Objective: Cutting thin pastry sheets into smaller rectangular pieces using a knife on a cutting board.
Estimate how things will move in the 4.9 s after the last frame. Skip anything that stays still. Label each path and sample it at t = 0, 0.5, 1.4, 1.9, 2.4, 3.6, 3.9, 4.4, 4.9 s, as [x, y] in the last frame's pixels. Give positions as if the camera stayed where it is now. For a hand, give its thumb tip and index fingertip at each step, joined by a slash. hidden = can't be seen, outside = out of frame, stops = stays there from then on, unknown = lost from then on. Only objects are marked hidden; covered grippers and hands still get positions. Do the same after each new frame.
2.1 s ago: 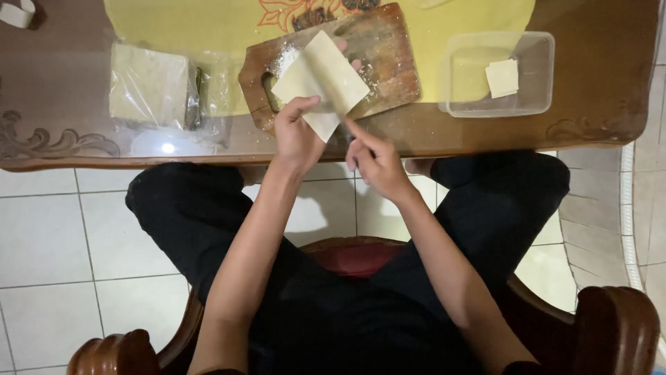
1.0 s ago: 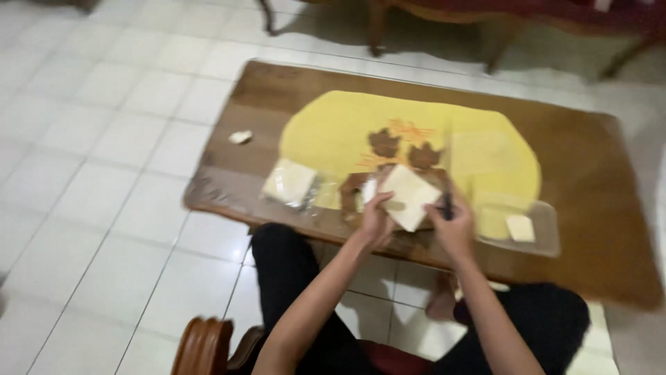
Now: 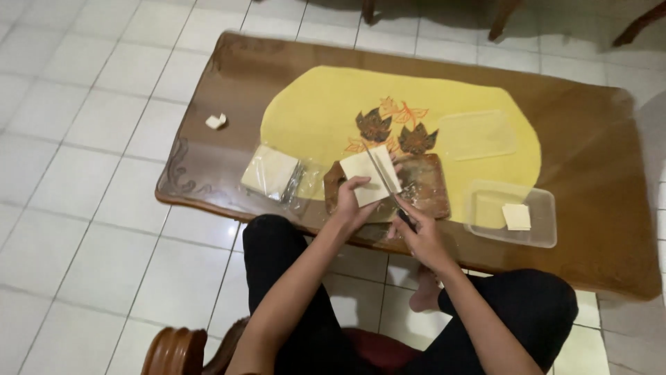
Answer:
stack of pale square pastry sheets: [369, 175] [383, 181] [378, 178] [377, 180] [377, 179] [377, 180] [380, 185] [374, 182] [371, 180]
black-handled kitchen knife: [388, 187] [396, 196] [406, 188] [400, 194] [390, 192] [390, 195] [394, 191] [385, 194] [396, 192]
left hand: [376, 174]/[378, 165] [390, 178]/[403, 164] [380, 186]/[386, 175] [385, 174]/[394, 156] [385, 177]/[391, 159] [379, 185]/[393, 160] [388, 181]/[404, 167] [378, 180]/[388, 160] [375, 180]/[384, 158]
right hand: [395, 219]/[395, 192] [397, 221]/[397, 202] [407, 212]/[409, 189] [399, 220]/[401, 196] [394, 223]/[396, 199] [393, 221]/[394, 199] [393, 223]/[397, 199] [389, 224]/[389, 204] [395, 220]/[397, 200]

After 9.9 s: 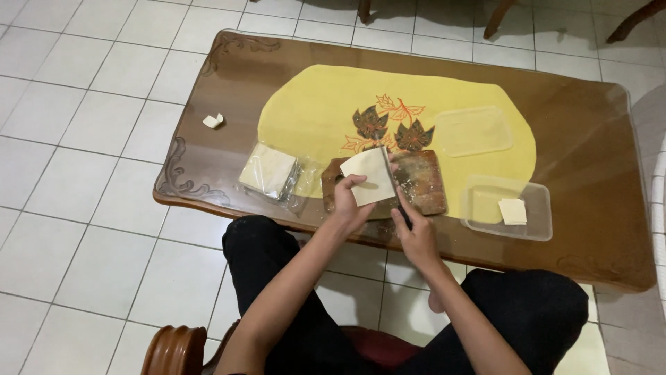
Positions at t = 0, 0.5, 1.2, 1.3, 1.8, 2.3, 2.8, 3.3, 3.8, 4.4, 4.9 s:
black-handled kitchen knife: [394, 185] [380, 191] [385, 190] [396, 188] [392, 191] [386, 190] [397, 181] [381, 189] [392, 183] [385, 188] [385, 187]
left hand: [367, 175]/[382, 152] [365, 180]/[382, 152] [366, 175]/[380, 154] [367, 174]/[380, 153] [369, 172]/[379, 151] [365, 178]/[374, 161] [363, 179]/[369, 166] [376, 167]/[383, 154] [368, 174]/[374, 161] [373, 173]/[383, 159] [374, 167]/[383, 153]

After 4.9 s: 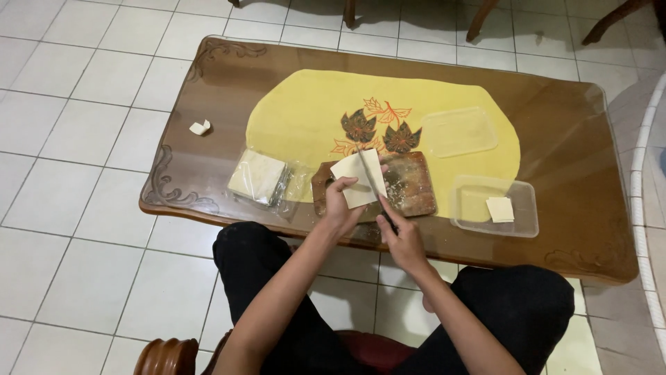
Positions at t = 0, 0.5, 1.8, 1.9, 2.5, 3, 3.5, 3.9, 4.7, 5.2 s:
stack of pale square pastry sheets: [359, 177] [366, 184] [379, 185] [376, 184] [362, 178] [361, 177] [364, 181] [366, 181] [361, 179] [353, 177]
black-handled kitchen knife: [375, 190] [411, 180] [418, 188] [424, 181] [380, 194] [369, 191] [380, 186] [379, 193] [374, 191] [371, 191]
left hand: [363, 171]/[372, 156] [370, 184]/[378, 169] [372, 177]/[391, 156] [369, 179]/[384, 154] [358, 172]/[373, 155] [358, 173]/[373, 157] [358, 181]/[373, 172] [359, 184]/[373, 179] [356, 174]/[374, 161] [343, 178]/[356, 166]
right hand: [381, 217]/[380, 197] [396, 196]/[412, 175] [401, 204]/[423, 175] [408, 200]/[427, 172] [385, 218]/[380, 196] [379, 221]/[374, 199] [385, 209]/[381, 190] [383, 214]/[380, 193] [380, 216]/[377, 194] [379, 220]/[375, 200]

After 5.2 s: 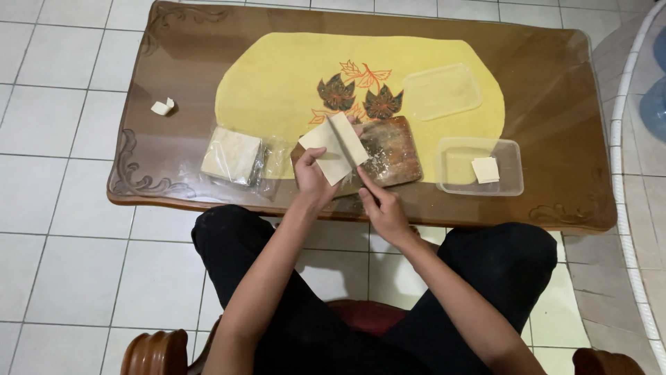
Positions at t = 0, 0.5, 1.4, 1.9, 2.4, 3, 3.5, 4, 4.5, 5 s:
stack of pale square pastry sheets: [333, 148] [338, 150] [343, 153] [346, 156] [349, 158] [349, 159] [339, 153] [333, 152] [353, 153] [363, 170]
black-handled kitchen knife: [352, 161] [357, 161] [360, 165] [363, 158] [353, 155] [359, 164] [357, 162] [354, 160] [395, 142] [404, 131]
left hand: [322, 150]/[335, 136] [333, 141]/[350, 125] [333, 156]/[349, 144] [337, 157]/[352, 148] [341, 161]/[354, 153] [341, 163]/[355, 154] [332, 152]/[347, 136] [323, 144]/[336, 129] [339, 152]/[348, 140] [358, 166]/[370, 164]
right hand: [363, 191]/[357, 170] [365, 185]/[359, 162] [366, 184]/[361, 161] [369, 177]/[365, 154] [362, 182]/[356, 159] [364, 185]/[361, 162] [364, 186]/[358, 165] [361, 186]/[356, 165] [374, 161]/[398, 134] [388, 152]/[408, 122]

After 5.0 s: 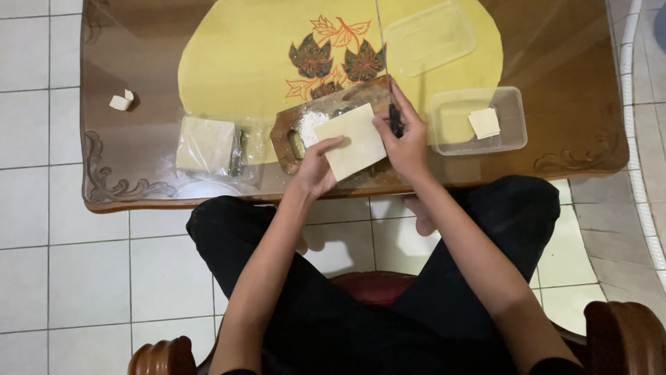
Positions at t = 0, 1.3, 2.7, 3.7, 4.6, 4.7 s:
stack of pale square pastry sheets: [351, 142] [317, 130] [309, 127] [314, 127] [316, 128] [320, 128]
black-handled kitchen knife: [390, 92] [330, 137] [340, 131] [357, 126] [353, 122] [345, 134]
left hand: [345, 137]/[358, 132] [310, 140]/[329, 102] [314, 133]/[325, 122] [312, 137]/[320, 131] [312, 146]/[318, 134] [308, 146]/[314, 135]
right hand: [375, 119]/[394, 81] [342, 167]/[333, 144] [351, 161]/[343, 138] [363, 154]/[359, 131] [371, 153]/[365, 131] [361, 165]/[355, 140]

